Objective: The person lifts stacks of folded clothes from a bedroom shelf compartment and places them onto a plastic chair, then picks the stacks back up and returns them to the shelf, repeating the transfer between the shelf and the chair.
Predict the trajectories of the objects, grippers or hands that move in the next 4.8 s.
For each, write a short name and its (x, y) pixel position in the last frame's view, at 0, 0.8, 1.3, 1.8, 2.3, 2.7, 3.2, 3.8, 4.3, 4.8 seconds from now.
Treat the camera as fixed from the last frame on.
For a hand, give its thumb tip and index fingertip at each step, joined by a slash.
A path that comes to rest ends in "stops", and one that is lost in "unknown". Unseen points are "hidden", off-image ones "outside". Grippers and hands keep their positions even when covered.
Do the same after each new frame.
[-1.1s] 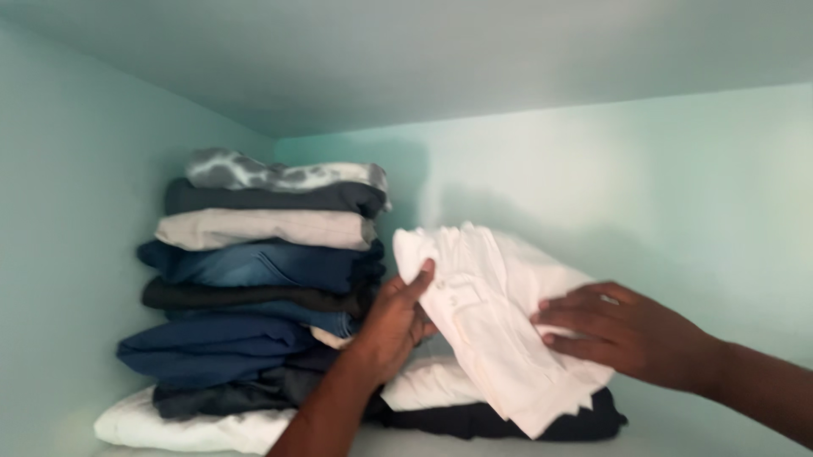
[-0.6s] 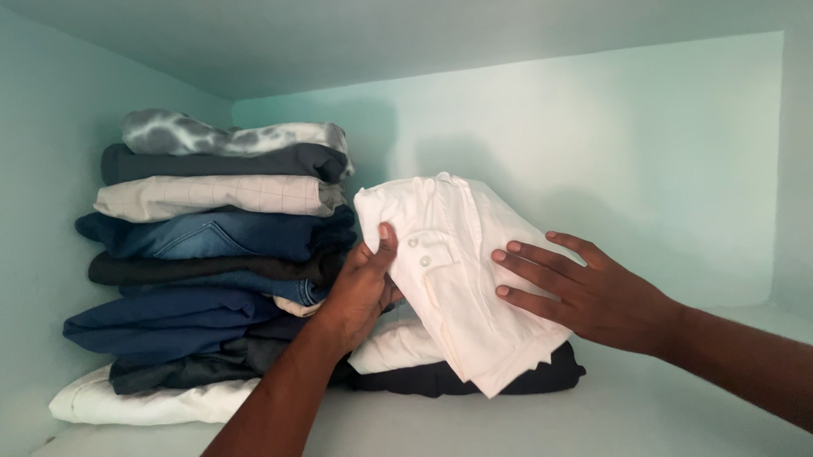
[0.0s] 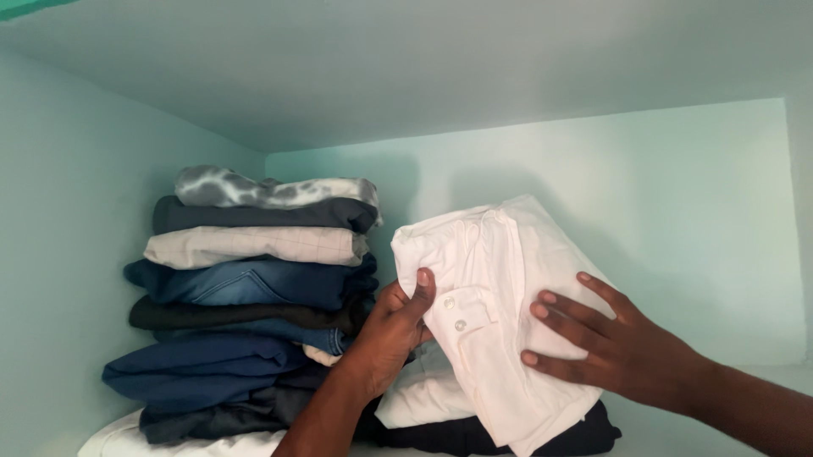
folded white trousers: (506, 317) (501, 280) (496, 332) (490, 298) (490, 249) (539, 278) (604, 362) outside hidden hidden
left hand: (430, 265)/(461, 284) (374, 255)/(420, 278) (440, 323)/(431, 314) (434, 301)/(405, 283) (420, 253)/(397, 234) (455, 273)/(427, 257) (505, 366)/(458, 334) outside unknown
right hand: (576, 359)/(523, 352) (549, 256)/(552, 272) (535, 306)/(539, 316) (535, 282)/(563, 288) (549, 233)/(560, 222) (619, 259)/(627, 260) (697, 348)/(671, 312) outside unknown

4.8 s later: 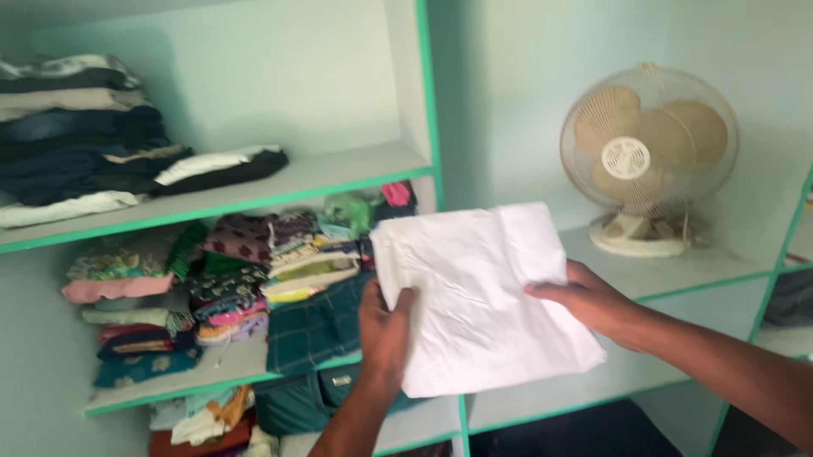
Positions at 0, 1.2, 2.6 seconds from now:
folded white trousers: (480, 298) outside outside
left hand: (413, 290)/(402, 275) outside outside
right hand: (528, 288)/(529, 273) outside outside

